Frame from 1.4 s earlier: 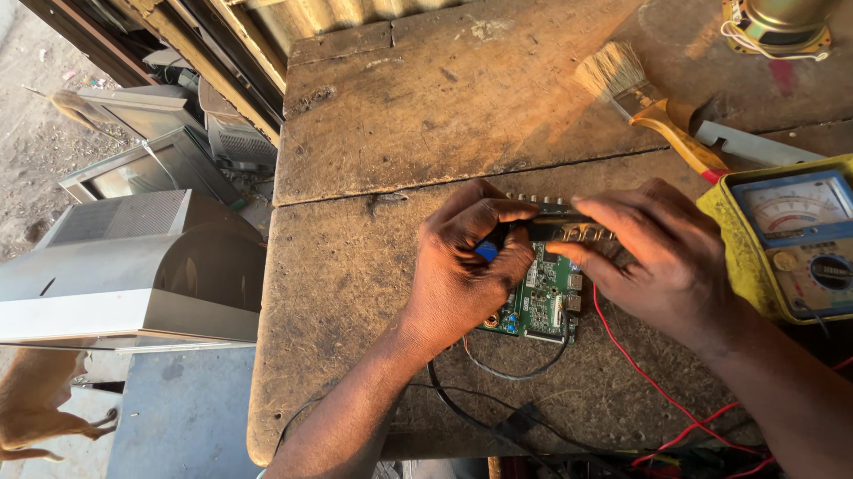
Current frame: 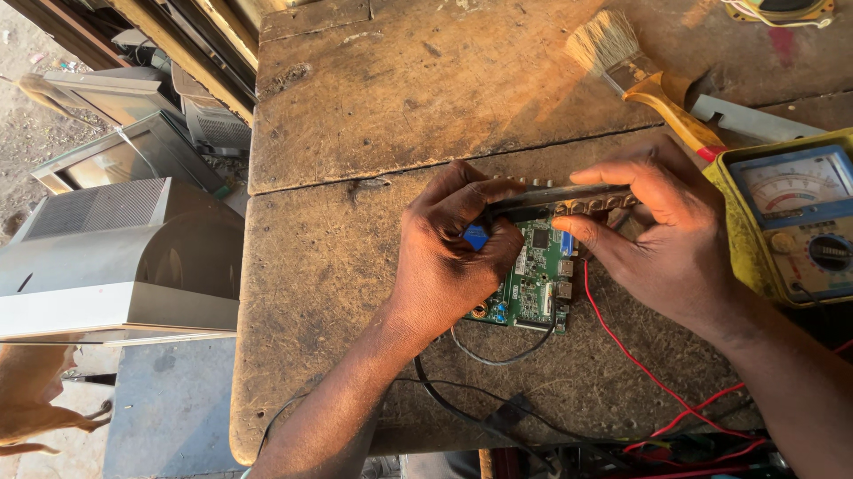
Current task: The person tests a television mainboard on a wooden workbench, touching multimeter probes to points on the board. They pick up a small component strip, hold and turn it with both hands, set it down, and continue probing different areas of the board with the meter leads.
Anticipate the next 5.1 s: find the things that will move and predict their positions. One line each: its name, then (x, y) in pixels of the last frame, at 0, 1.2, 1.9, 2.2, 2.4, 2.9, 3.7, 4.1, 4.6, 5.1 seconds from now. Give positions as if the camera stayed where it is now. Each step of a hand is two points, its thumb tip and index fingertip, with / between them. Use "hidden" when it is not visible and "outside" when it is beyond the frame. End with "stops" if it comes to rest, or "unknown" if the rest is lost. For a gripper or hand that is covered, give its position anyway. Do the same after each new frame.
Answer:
black button strip: (560, 202) (562, 204) (564, 216) stops
left hand: (501, 225)/(520, 188) (498, 231)/(516, 200) (508, 244)/(525, 207) stops
right hand: (559, 225)/(582, 179) (602, 209)/(597, 173) (637, 171)/(609, 192) (636, 168)/(606, 193) (634, 165)/(606, 196) (630, 171)/(602, 197) (638, 172)/(607, 198) (639, 169)/(609, 200) (641, 166)/(615, 200) (633, 174)/(607, 201)

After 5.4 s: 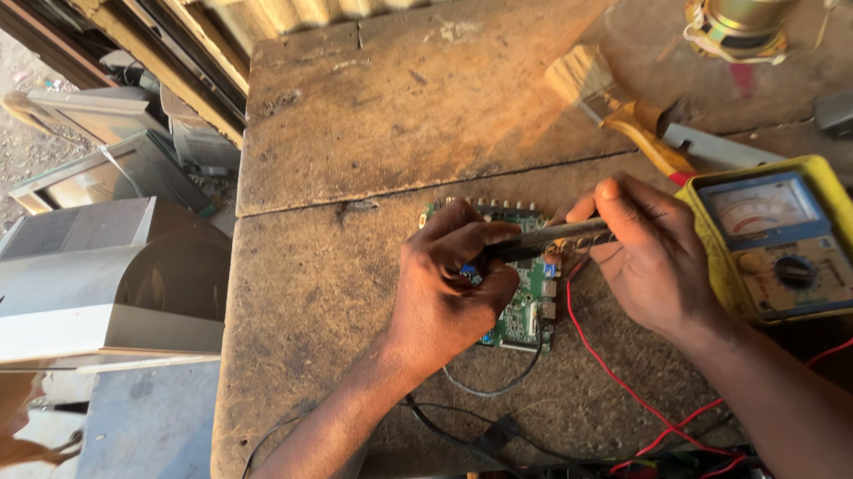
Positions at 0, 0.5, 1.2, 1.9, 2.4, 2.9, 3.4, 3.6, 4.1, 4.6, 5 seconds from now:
black button strip: (544, 241) (546, 237) (536, 219) (418, 161) (391, 167) (402, 159) (404, 158) (407, 156) stops
left hand: (493, 266)/(512, 234) (492, 265)/(510, 235) (474, 247)/(492, 218) (392, 190)/(391, 176) (378, 178)/(371, 184) (391, 184)/(379, 179) (383, 193)/(380, 185) (379, 191)/(381, 189) (385, 186)/(388, 181) stops
right hand: (613, 193)/(589, 212) (615, 188)/(581, 212) (627, 183)/(591, 188) (648, 152)/(621, 163) (641, 141)/(624, 159) (631, 150)/(652, 128) (619, 159)/(636, 142) (617, 168)/(630, 146) (618, 167)/(634, 151) (618, 172)/(632, 148) (624, 169)/(642, 148)

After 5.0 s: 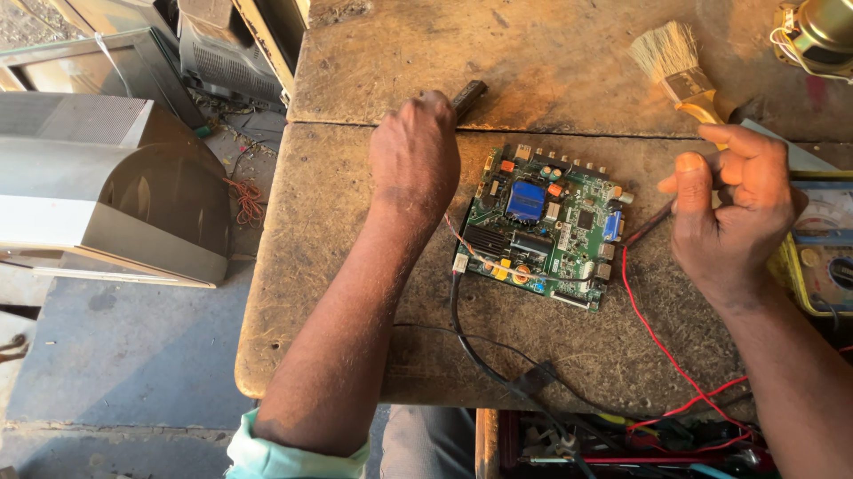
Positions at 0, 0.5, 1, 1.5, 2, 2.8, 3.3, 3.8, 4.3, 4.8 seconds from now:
right hand: (689, 157)/(712, 138) (694, 155)/(715, 136) (687, 163)/(711, 142) (678, 161)/(699, 141) (656, 170)/(679, 152) (657, 168)/(680, 145) (661, 165)/(681, 150) (662, 165)/(675, 142) (666, 159)/(685, 136) (672, 161)/(686, 143)

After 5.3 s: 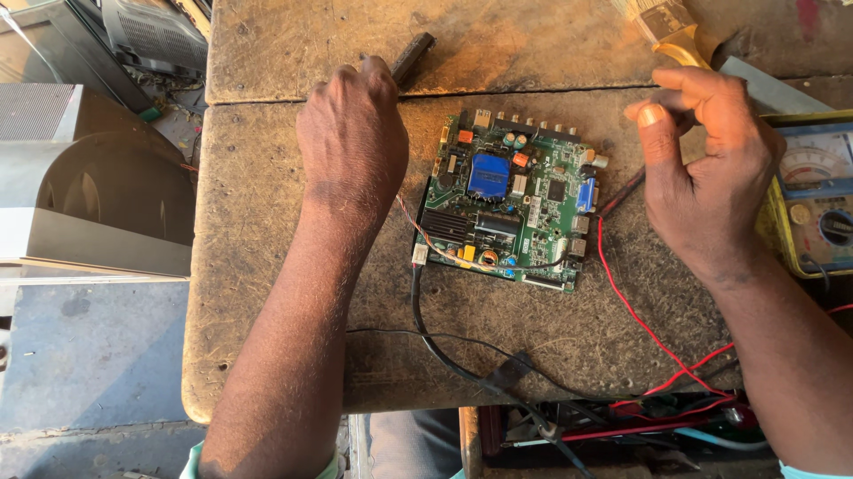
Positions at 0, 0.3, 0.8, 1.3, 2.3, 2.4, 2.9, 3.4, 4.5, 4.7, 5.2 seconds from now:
black button strip: (409, 59) (408, 58) (408, 58) (407, 58) (411, 55) (413, 54) (391, 62) (395, 61) (387, 62) (387, 61) (395, 60)
black power cord with red tip: (500, 390) (500, 390) (500, 390) (500, 390) (500, 390) (500, 390) (500, 390) (500, 390) (512, 399) (522, 406) (488, 389)
left hand: (369, 98)/(368, 90) (370, 98)/(367, 89) (367, 97)/(366, 89) (366, 96)/(367, 89) (372, 92)/(371, 85) (369, 89)/(371, 87) (359, 76)/(345, 89) (377, 77)/(348, 96) (370, 82)/(340, 99) (366, 86)/(342, 98) (378, 81)/(354, 90)
right hand: (654, 107)/(664, 86) (653, 109)/(662, 86) (655, 110)/(663, 89) (656, 109)/(665, 86) (649, 106)/(668, 81) (642, 108)/(665, 85) (690, 166)/(751, 136) outside outside outside outside

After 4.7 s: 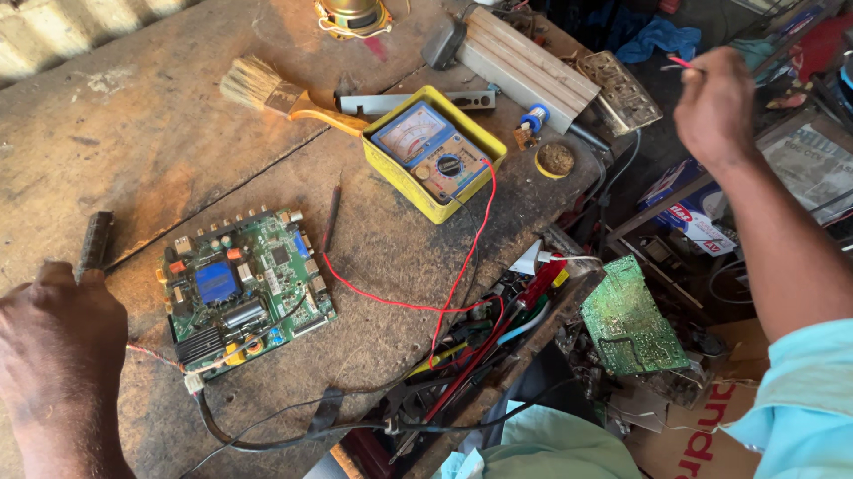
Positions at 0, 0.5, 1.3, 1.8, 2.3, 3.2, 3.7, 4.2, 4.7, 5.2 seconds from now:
black button strip: (95, 246) (92, 249) hidden hidden hidden (90, 239) (70, 276) (46, 323) stops
green television mainboard: (248, 290) (248, 290) (248, 290) (248, 290) (248, 290) (248, 290) (248, 290) (248, 290) (258, 279) (262, 265)
multimeter probe with red lead: (331, 218) (331, 218) (331, 218) (331, 218) (331, 218) (331, 218) (365, 180) (336, 193) (348, 234) (345, 207)
black power cord with red tip: (392, 427) (401, 426) (385, 430) (378, 434) outside stops
left hand: (88, 277)/(72, 302) (91, 269)/(72, 291) (51, 293)/(67, 296) unknown
right hand: (695, 67)/(693, 71) (659, 227)/(665, 232) (512, 349)/(501, 342) (533, 321)/(535, 303) (478, 372)/(477, 350) (393, 221)/(351, 211) (363, 167)/(360, 156) (345, 187)/(349, 175) (327, 248)/(334, 217) (327, 218)/(325, 196)

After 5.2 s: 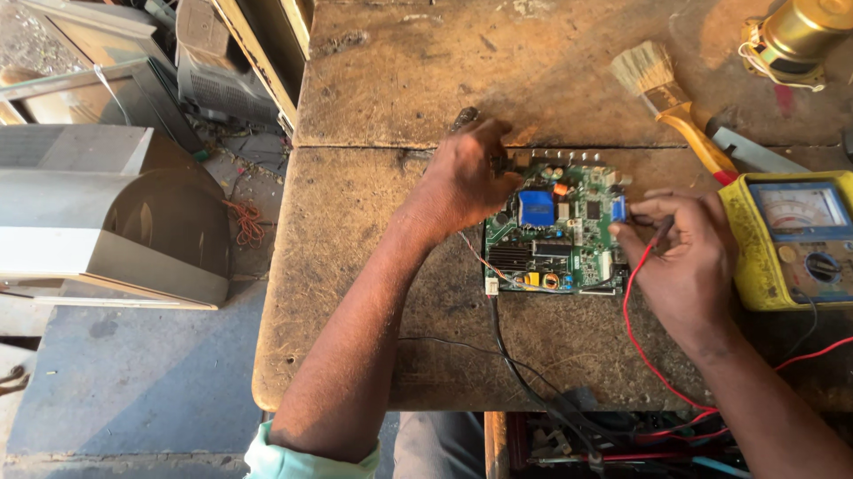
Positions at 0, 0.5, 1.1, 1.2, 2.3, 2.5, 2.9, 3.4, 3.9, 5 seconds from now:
green television mainboard: (554, 226) (569, 225) (576, 216) stops
multimeter probe with red lead: (662, 230) (700, 284) (643, 224) (639, 224) (564, 324) (563, 324) (558, 319) (557, 313) stops
left hand: (509, 179)/(509, 132) (541, 172)/(529, 104) (565, 169)/(557, 97) (565, 168)/(557, 98) (561, 167)/(554, 99) (561, 167)/(554, 99) (561, 170)/(553, 102) (559, 170)/(550, 107) (557, 168)/(548, 108) (554, 168)/(541, 113)
right hand: (620, 225)/(639, 206) (664, 250)/(682, 240) (616, 238)/(642, 198) (614, 238)/(639, 196) (569, 325)/(561, 308) (562, 327)/(557, 308) (559, 328)/(550, 308) (557, 333)/(547, 309) (561, 328)/(553, 310) (559, 315)/(556, 300)

